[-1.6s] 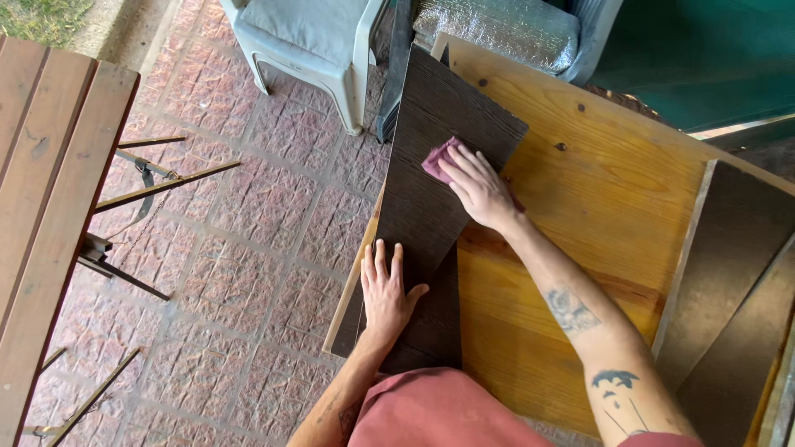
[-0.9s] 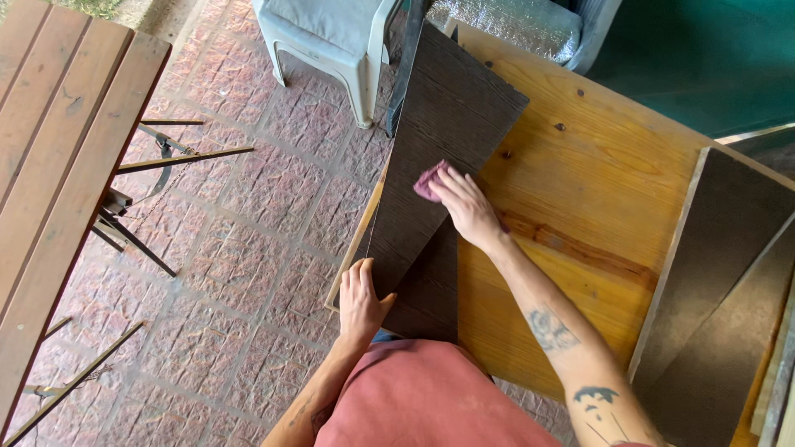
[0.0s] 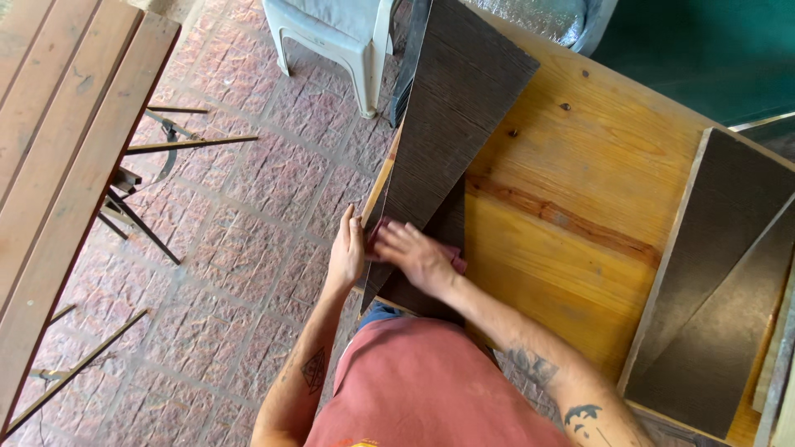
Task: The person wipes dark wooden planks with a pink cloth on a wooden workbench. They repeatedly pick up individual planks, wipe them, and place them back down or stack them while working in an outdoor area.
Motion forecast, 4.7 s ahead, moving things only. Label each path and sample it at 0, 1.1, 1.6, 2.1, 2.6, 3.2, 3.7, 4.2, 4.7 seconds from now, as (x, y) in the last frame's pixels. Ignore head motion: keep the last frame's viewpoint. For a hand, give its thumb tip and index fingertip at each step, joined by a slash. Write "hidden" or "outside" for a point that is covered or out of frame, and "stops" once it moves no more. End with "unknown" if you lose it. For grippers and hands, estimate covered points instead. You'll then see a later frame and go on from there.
pink cloth: (412, 246) (488, 219) stops
dark triangular wooden plank: (443, 124) (444, 123) (440, 132) (457, 137) (519, 151) (619, 217) (626, 221) (636, 221) (625, 215)
left hand: (354, 220)/(353, 204) (418, 205)/(392, 175) (406, 187)/(392, 175) (433, 159)/(416, 136) (511, 188)/(492, 162) (597, 256)/(583, 229) (612, 261)/(597, 238) (651, 285)/(631, 247) (624, 269)/(608, 242)
right hand: (392, 261)/(375, 247) (462, 196)/(470, 179) (441, 178)/(455, 181) (478, 166)/(491, 168) (551, 190)/(557, 184) (664, 265)/(663, 255) (662, 264)/(664, 252) (650, 263)/(661, 253) (630, 260)/(637, 251)

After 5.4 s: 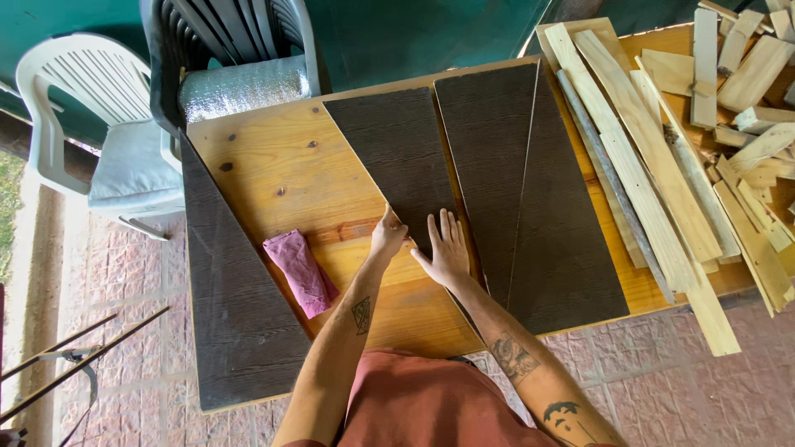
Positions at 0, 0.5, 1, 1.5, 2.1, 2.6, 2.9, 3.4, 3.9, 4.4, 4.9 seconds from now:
pink cloth: (299, 272) (299, 272) (299, 272) (299, 272) (299, 272) (299, 272) (297, 267) (255, 311) (225, 383) (218, 342) (259, 293)
dark triangular wooden plank: (412, 181) (419, 177) (421, 176) (420, 165) stops
left hand: (404, 226)/(386, 201) (410, 219)/(393, 198) (413, 218)/(394, 196) (405, 243)/(397, 225) (346, 347)/(346, 332) (249, 370)/(229, 354) (238, 370)/(196, 348) (204, 375)/(177, 351) (157, 390)/(143, 373) (173, 375)/(158, 359) (233, 367)/(201, 338)
right hand: (411, 251)/(430, 217) (419, 245)/(438, 211) (421, 243)/(438, 210) (431, 254)/(440, 227) (392, 328)/(380, 327) (283, 292)/(271, 282) (282, 279)/(268, 262) (232, 326)/(218, 309) (221, 403)/(178, 416) (196, 355)/(170, 351) (239, 299)/(215, 292)

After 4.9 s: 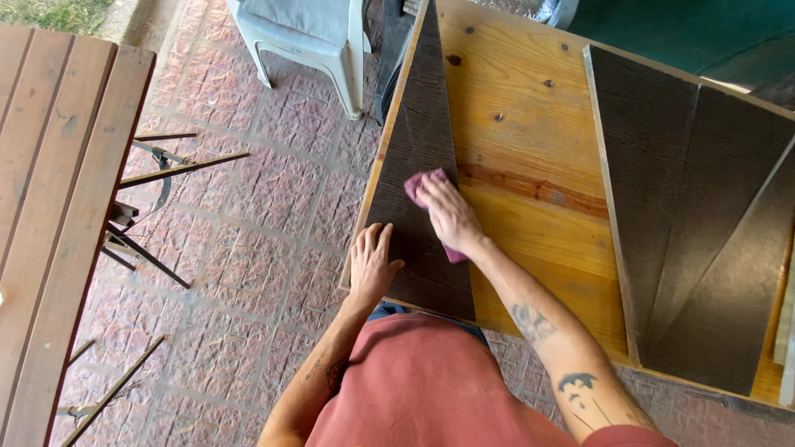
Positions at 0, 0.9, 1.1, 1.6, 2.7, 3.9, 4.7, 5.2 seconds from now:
pink cloth: (435, 206) (414, 147) (407, 170) (414, 118) (435, 79) (423, 142) (428, 214) (395, 281)
left hand: (402, 266)/(390, 225) (400, 265)/(392, 215) (406, 256)/(393, 215) (411, 250)/(398, 198) (412, 248)/(397, 197) (410, 251)/(397, 200) (379, 253)/(377, 238) (372, 248)/(369, 232)
right hand: (432, 206)/(417, 188) (408, 146)/(395, 127) (408, 174)/(390, 158) (410, 113)/(396, 96) (429, 79)/(418, 63) (419, 149)/(410, 130) (422, 215)/(414, 196) (404, 299)/(388, 295)

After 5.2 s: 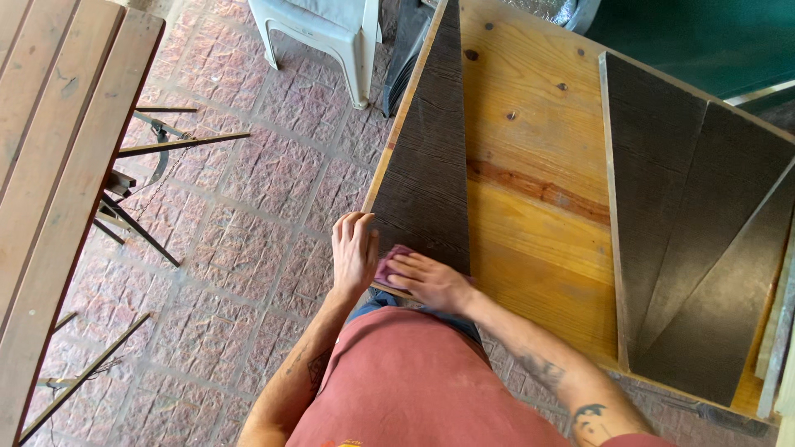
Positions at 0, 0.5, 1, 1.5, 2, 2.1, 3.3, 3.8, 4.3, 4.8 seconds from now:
pink cloth: (397, 267) (403, 260) (435, 265) (585, 286) outside outside outside stops
dark triangular wooden plank: (426, 192) (426, 192) (426, 192) (426, 192) (426, 192) (426, 192) (426, 192) (426, 192) (427, 204) (465, 209)
left hand: (375, 233)/(374, 217) (376, 234)/(376, 221) (409, 243)/(411, 228) (487, 255)/(495, 243) (583, 296)/(592, 282) (589, 298)/(595, 285) (483, 269)/(489, 257) (396, 207)/(374, 194) (385, 180)/(379, 193) (433, 192)/(418, 202)
right hand: (403, 286)/(388, 281) (364, 262)/(344, 252) (444, 285)/(427, 272) (597, 298)/(592, 280) outside outside (597, 315)/(591, 306) (463, 241)/(471, 225) (463, 233)/(471, 223) (508, 232)/(512, 222)

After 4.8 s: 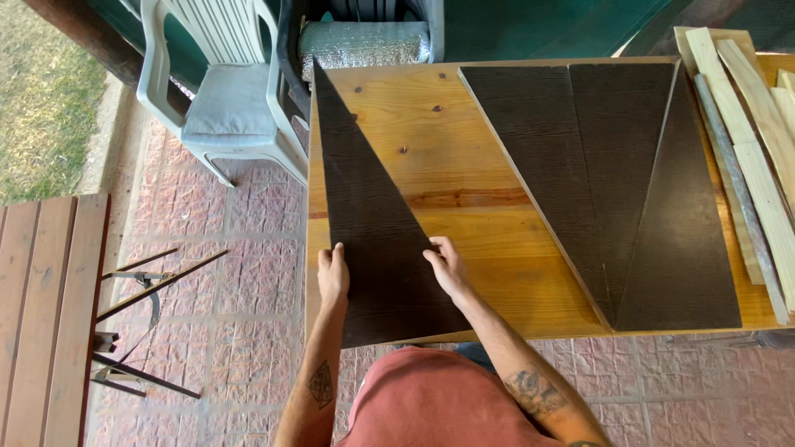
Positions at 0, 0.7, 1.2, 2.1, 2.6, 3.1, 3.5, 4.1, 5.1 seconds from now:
dark triangular wooden plank: (378, 246) (500, 249) (514, 250) (510, 248) (509, 251) (506, 253) (507, 252) (510, 242) (510, 242)
left hand: (342, 243)/(340, 256) (461, 242)/(454, 252) (467, 243)/(464, 253) (469, 242)/(455, 229) (468, 247)/(455, 233) (462, 249)/(454, 236) (466, 247)/(456, 234) (485, 284)/(465, 254) (505, 335)/(499, 311)
right hand: (424, 249)/(429, 239) (547, 255)/(551, 244) (559, 258)/(560, 245) (539, 281)/(544, 256) (523, 350)/(502, 291) (521, 347)/(502, 308) (526, 342)/(503, 307) (529, 338)/(511, 306) (623, 355)/(612, 347)

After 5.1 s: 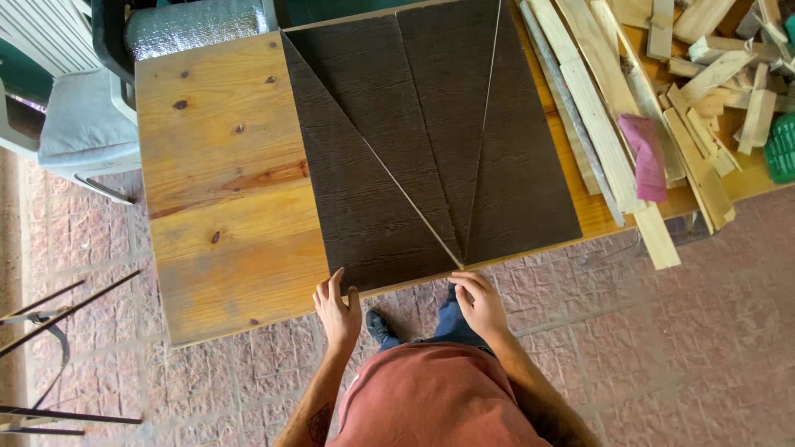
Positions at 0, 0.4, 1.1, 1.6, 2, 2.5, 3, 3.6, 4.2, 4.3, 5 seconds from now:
dark triangular wooden plank: (360, 199) (360, 199) (360, 199) (360, 199) (360, 199) (360, 199) (358, 205) (352, 208) (307, 222) (288, 226) (222, 242)
left hand: (353, 291)/(343, 270) (403, 272)/(394, 253) (415, 257)/(419, 269) (392, 251)/(393, 267) (330, 211)/(311, 216) (334, 192)/(313, 205) (311, 187)/(304, 199) (303, 184)/(308, 193) (236, 217)/(232, 210) (214, 225)/(209, 213) (158, 234)/(162, 219)
right hand: (457, 285)/(447, 280) (505, 245)/(494, 241) (509, 232)/(507, 238) (496, 238)/(510, 253) (402, 241)/(391, 216) (383, 238)/(375, 207) (385, 225)/(375, 205) (385, 208)/(378, 194) (321, 191)/(322, 174) (302, 195)/(301, 178) (228, 216)/(236, 201)

